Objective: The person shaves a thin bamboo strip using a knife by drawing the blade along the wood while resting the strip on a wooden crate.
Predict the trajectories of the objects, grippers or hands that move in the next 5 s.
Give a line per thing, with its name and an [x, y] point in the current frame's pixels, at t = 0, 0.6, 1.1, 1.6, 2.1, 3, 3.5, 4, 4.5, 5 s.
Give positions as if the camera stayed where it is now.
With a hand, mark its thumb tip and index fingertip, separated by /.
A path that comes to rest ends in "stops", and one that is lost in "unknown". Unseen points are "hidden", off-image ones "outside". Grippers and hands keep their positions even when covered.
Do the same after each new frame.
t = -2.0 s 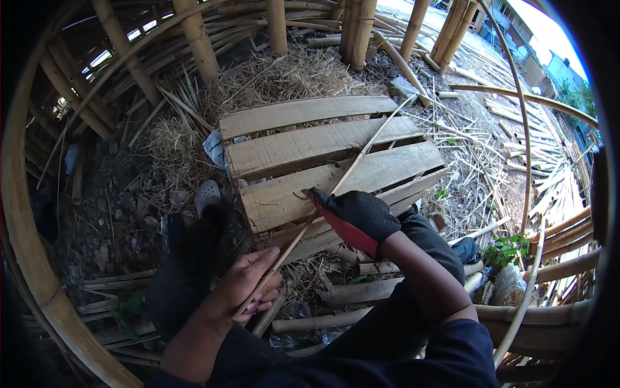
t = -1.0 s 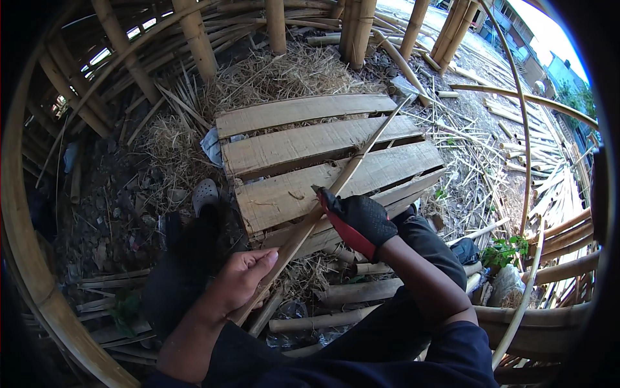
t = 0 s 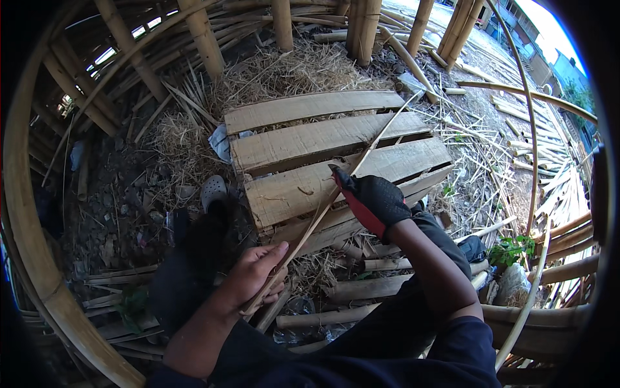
thin bamboo strip: [329, 202] [341, 195] [376, 179] [383, 180] [379, 185] [371, 176] [375, 179] [368, 184] [360, 191] [371, 180]
small knife: [336, 172] [302, 222] [336, 198] [346, 211] [342, 217] [337, 205] [342, 212] [336, 218] [332, 224] [345, 207]
left hand: [286, 242]/[297, 257] [295, 238]/[305, 244] [333, 221]/[343, 229] [346, 206]/[357, 216] [338, 212]/[355, 214] [333, 207]/[351, 205] [340, 206]/[358, 211] [331, 208]/[344, 211] [325, 214]/[336, 215] [336, 209]/[340, 204]
right hand: [336, 183]/[357, 200] [319, 247]/[308, 224] [347, 219]/[340, 207] [358, 231]/[345, 197] [354, 239]/[351, 231] [353, 224]/[348, 231] [353, 236]/[349, 233] [346, 244]/[321, 220] [339, 248]/[321, 231] [349, 239]/[350, 250]

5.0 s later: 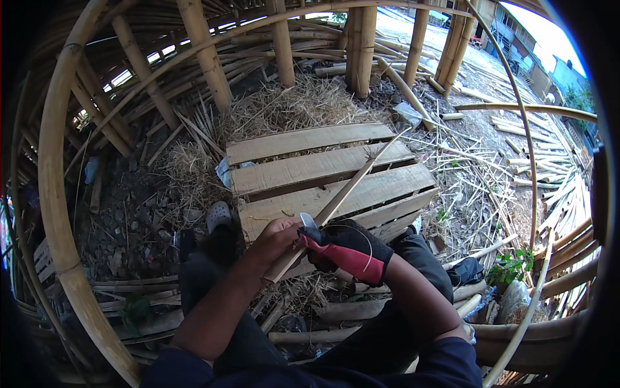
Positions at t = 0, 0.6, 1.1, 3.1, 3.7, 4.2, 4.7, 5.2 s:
thin bamboo strip: [336, 202] [321, 174] [299, 172] [266, 187] [259, 189] [252, 189] [277, 191] [303, 204]
small knife: [309, 222] [302, 204] [294, 198] hidden [279, 191] [340, 162] [349, 153] [335, 171]
left hand: [304, 225]/[311, 222] [299, 202]/[310, 210] [284, 196]/[296, 195] [251, 198]/[268, 197] [242, 204]/[259, 200] [229, 205]/[242, 212] [237, 217]/[265, 220] [252, 244]/[275, 243]
right hand: [309, 246]/[316, 259] [306, 216]/[313, 227] [293, 204]/[303, 215] [327, 272]/[330, 264] [286, 193]/[281, 220] [343, 158]/[339, 174] [351, 157]/[351, 166] [341, 177]/[339, 177]

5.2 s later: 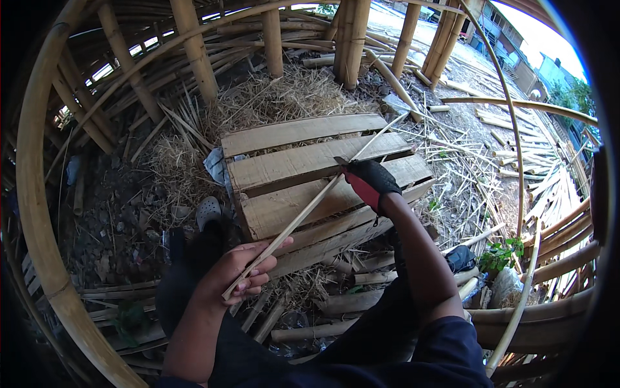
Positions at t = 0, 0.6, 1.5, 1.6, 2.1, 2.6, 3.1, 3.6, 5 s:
thin bamboo strip: [319, 198] [312, 199] [310, 211] [315, 207] [306, 214] [306, 218] [315, 214] [318, 213] [323, 218]
small knife: [342, 163] [333, 179] [319, 191] [335, 181] [304, 199] [306, 205] [320, 196] [294, 221] [299, 252]
left hand: [265, 243]/[289, 240] [255, 255]/[280, 247] [265, 258]/[287, 250] [265, 258]/[288, 250] [263, 253]/[289, 254] [267, 253]/[292, 253] [271, 257]/[295, 253] [274, 256]/[298, 256] [282, 260]/[294, 264]
right hand: [349, 168]/[345, 168] [330, 179]/[337, 195] [325, 187]/[335, 205] [332, 180]/[340, 200] [318, 196]/[329, 213] [316, 207]/[328, 217] [319, 209]/[325, 219] [306, 221]/[317, 230] [308, 246]/[313, 247]

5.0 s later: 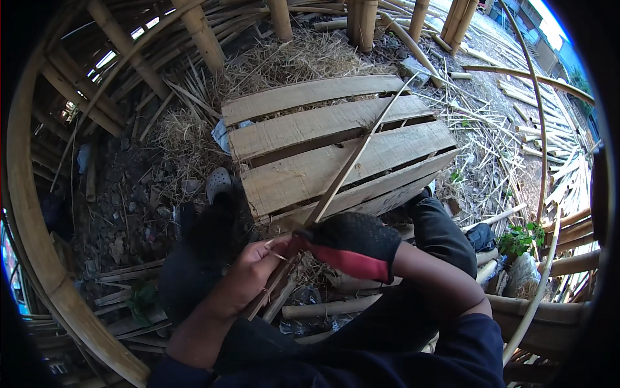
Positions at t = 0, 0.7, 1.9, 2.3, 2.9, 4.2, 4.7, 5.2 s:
thin bamboo strip: [330, 193] [333, 188] [349, 186] [346, 185] [266, 138] [225, 139] [260, 149] [253, 158]
small knife: [301, 234] [319, 205] [393, 223] [408, 197] [356, 159] [350, 158] [309, 195] [325, 167]
left hand: [282, 243]/[297, 246] [285, 247]/[298, 236] [308, 234]/[318, 223] [309, 235]/[321, 224] [267, 192]/[269, 177] [239, 204]/[232, 165] [278, 226]/[271, 189] [272, 218]/[266, 193]
right hand: [311, 228]/[319, 227] [310, 231]/[308, 235] [351, 277]/[347, 276] [341, 247]/[337, 243] [305, 215]/[302, 218] [321, 188]/[317, 203] [283, 201]/[280, 192] [292, 192]/[287, 209]

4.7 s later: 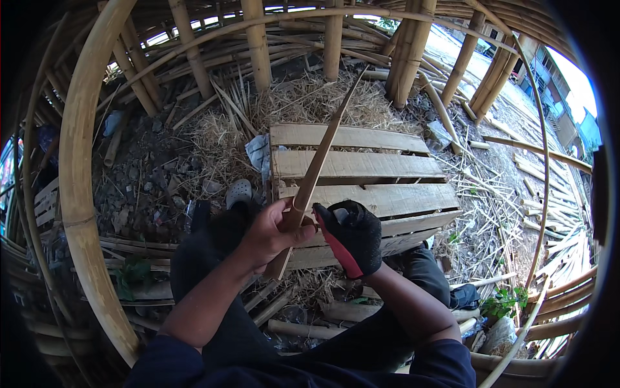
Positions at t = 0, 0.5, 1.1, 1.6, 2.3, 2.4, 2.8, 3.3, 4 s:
thin bamboo strip: [314, 171] [305, 176] [303, 180] [311, 188] [319, 191] [319, 192] [318, 192] [316, 188] [343, 209]
small knife: [341, 214] [359, 196] [363, 195] [412, 181] [329, 207] [325, 208] [378, 198] [351, 201] [366, 181]
left hand: [315, 231]/[310, 203] [309, 224]/[305, 206] [307, 225]/[303, 207] [312, 241]/[308, 211] [311, 249]/[308, 216] [311, 249]/[307, 216] [310, 248]/[309, 218] [300, 230]/[307, 213] [298, 233]/[322, 239]
right hand: [320, 214]/[319, 207] [332, 208]/[323, 220] [341, 207]/[332, 226] [393, 172]/[382, 190] [317, 231]/[314, 229] [314, 235]/[313, 232] [358, 229]/[352, 222] [352, 212]/[350, 228] [375, 192]/[370, 200]

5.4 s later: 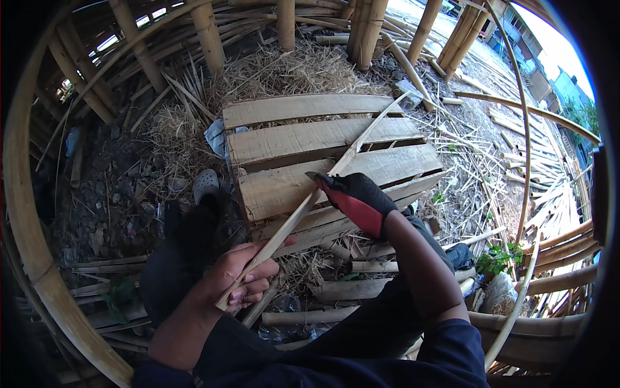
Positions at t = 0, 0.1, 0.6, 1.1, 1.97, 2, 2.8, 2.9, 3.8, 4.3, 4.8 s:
thin bamboo strip: [313, 198] [316, 198] [311, 198] [316, 195] [320, 194] [320, 195] [326, 185] [321, 194] [326, 195] [321, 191] [321, 191]
small knife: [317, 178] [345, 158] [323, 166] [321, 171] [343, 161] [343, 162] [297, 189] [339, 163] [334, 169] [325, 171] [324, 171]
right hand: [332, 184]/[327, 168] [345, 168]/[344, 168] [330, 164]/[334, 187] [333, 166]/[339, 188] [306, 189]/[319, 203] [305, 191]/[316, 199] [309, 182]/[323, 201] [333, 164]/[340, 185] [333, 179]/[342, 191] [337, 170]/[347, 187] [337, 169]/[347, 191]

